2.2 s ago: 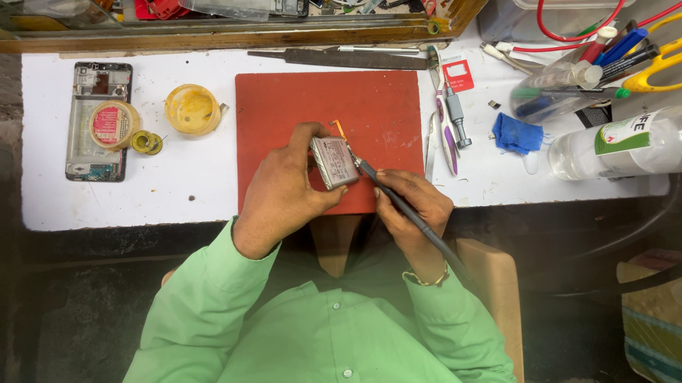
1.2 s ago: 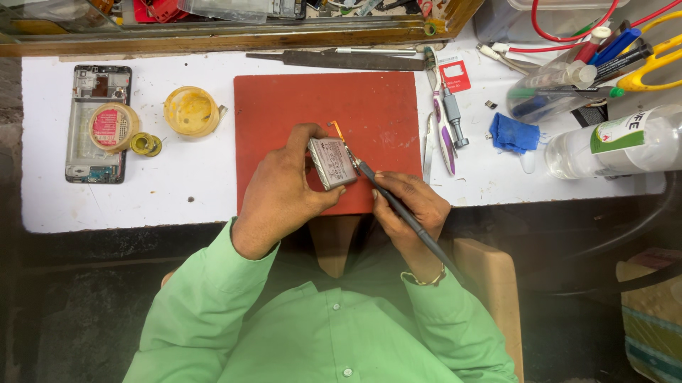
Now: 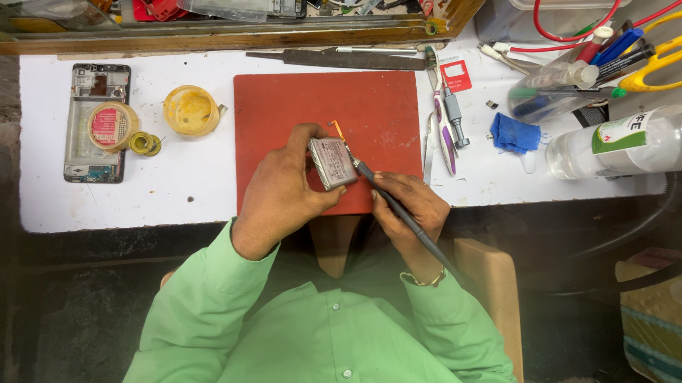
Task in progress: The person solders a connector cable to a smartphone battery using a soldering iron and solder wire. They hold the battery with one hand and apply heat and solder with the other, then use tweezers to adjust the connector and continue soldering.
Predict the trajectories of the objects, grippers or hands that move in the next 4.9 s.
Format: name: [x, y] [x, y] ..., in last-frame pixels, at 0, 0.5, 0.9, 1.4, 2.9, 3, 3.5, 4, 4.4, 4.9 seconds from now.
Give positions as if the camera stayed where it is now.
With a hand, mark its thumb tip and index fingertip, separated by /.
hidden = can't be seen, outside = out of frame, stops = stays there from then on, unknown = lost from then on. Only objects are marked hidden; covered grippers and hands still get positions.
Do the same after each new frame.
black soldering iron: [400, 211] [402, 212] [402, 211] [400, 210] [413, 226] [413, 226] [407, 226] [408, 229] [407, 227] [410, 221]
right hand: [377, 189]/[379, 174] [380, 191]/[382, 176] [378, 189]/[380, 174] [378, 187]/[380, 172] [392, 208]/[395, 194] [392, 207]/[395, 193] [389, 207]/[390, 192] [388, 209]/[391, 195] [388, 205]/[391, 191] [389, 203]/[391, 186]

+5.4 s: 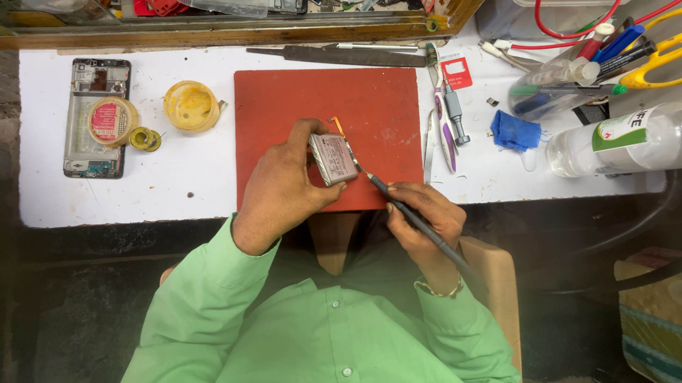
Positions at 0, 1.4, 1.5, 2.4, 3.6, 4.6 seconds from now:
silver smartphone battery: [334, 159] [324, 164] [324, 163] [326, 163] [292, 154] [317, 173]
black soldering iron: [416, 220] [428, 213] [428, 214] [431, 208] [438, 203] [438, 205]
left hand: [341, 185]/[323, 135] [329, 192]/[304, 135] [330, 192]/[304, 136] [340, 188]/[327, 141] [252, 146]/[300, 132] [331, 148]/[333, 124]
right hand: [393, 203]/[393, 186] [404, 197]/[407, 184] [403, 196]/[407, 184] [410, 192]/[416, 178] [417, 189]/[424, 175] [416, 189]/[422, 176]

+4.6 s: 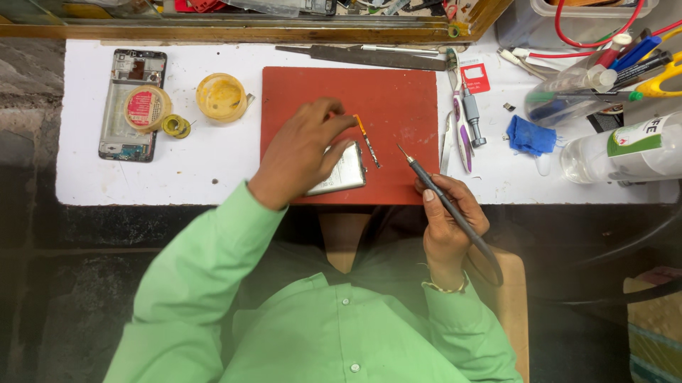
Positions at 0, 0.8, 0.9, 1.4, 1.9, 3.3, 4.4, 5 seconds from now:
silver smartphone battery: [332, 170] [334, 168] [334, 167] [342, 158] [350, 168] [334, 163] [341, 164] [342, 164]
black soldering iron: [450, 206] [459, 210] [459, 212] [455, 206] [421, 195] [444, 201] [439, 206] [421, 207]
left hand: [347, 146]/[351, 123] [341, 188]/[331, 147] [341, 187]/[332, 150] [327, 138]/[345, 141] [341, 155]/[354, 150] [349, 186]/[339, 141] [351, 189]/[353, 155] [353, 189]/[355, 154]
right hand: [429, 190]/[435, 177] [449, 195]/[451, 177] [448, 196]/[450, 179] [443, 193]/[445, 174] [385, 177]/[402, 159] [421, 181]/[434, 168] [415, 186]/[428, 174] [407, 193]/[412, 170]

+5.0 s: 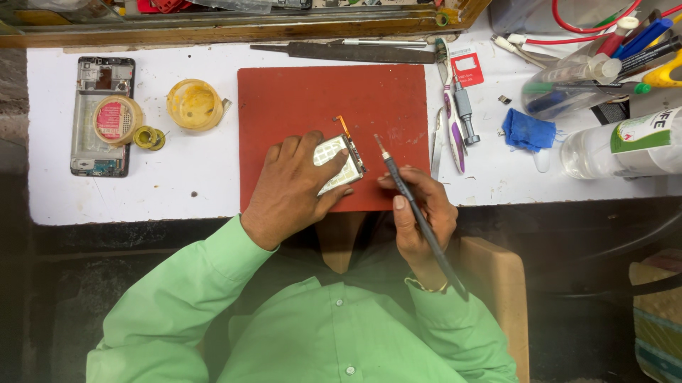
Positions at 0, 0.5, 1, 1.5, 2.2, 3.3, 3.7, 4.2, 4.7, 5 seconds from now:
silver smartphone battery: [331, 166] [332, 165] [298, 148] [294, 144] [303, 152] [314, 163] [315, 161] [320, 157] [311, 165] [313, 164]
black soldering iron: [415, 210] [411, 201] [427, 192] [427, 191] [425, 193] [390, 195] [376, 179] [425, 174] [409, 174] [411, 176]
left hand: [344, 191]/[345, 154] [343, 190]/[343, 155] [284, 134]/[309, 120] [254, 123]/[303, 114] [288, 142]/[314, 128] [326, 182]/[328, 145] [319, 174]/[326, 144] [315, 168]/[329, 144] [279, 138]/[325, 138] [280, 138]/[329, 140]
right hand: [400, 195]/[404, 170] [387, 181]/[389, 163] [403, 173]/[409, 159] [404, 173]/[410, 157] [402, 172]/[409, 157] [374, 173]/[374, 162] [372, 163]/[366, 152] [393, 152]/[405, 137] [389, 157]/[397, 146] [389, 157]/[398, 149]

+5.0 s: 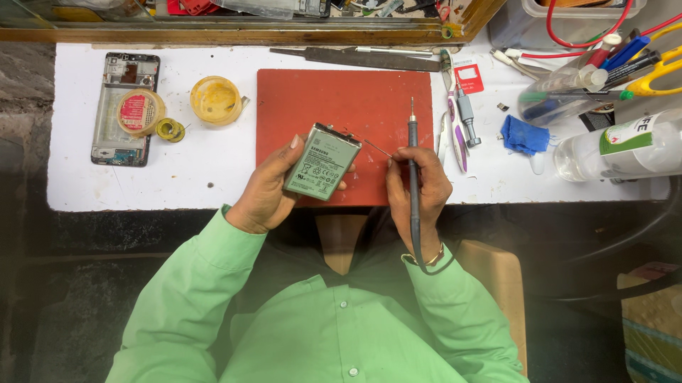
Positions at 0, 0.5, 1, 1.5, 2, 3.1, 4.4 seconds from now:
silver smartphone battery: [322, 163] [332, 155] [333, 151] [347, 153] [350, 156] [332, 138] [346, 140]
black soldering iron: [413, 178] [442, 179] [438, 162] [427, 133] [427, 131] [420, 135] [410, 137]
orange-tipped battery connector cable: [369, 143] [389, 131] [372, 115] [350, 103] [350, 107] [345, 141] [354, 149]
left hand: [292, 136]/[336, 141] [356, 178]/[320, 115] [323, 138]/[360, 130] [323, 128]/[363, 131] [328, 131]/[367, 137] [308, 124]/[338, 101] [348, 131]/[359, 115]
right hand: [393, 160]/[402, 151] [407, 161]/[436, 150] [394, 144]/[430, 133] [384, 126]/[414, 108] [384, 125]/[416, 108] [379, 142]/[410, 121] [371, 149]/[397, 127]

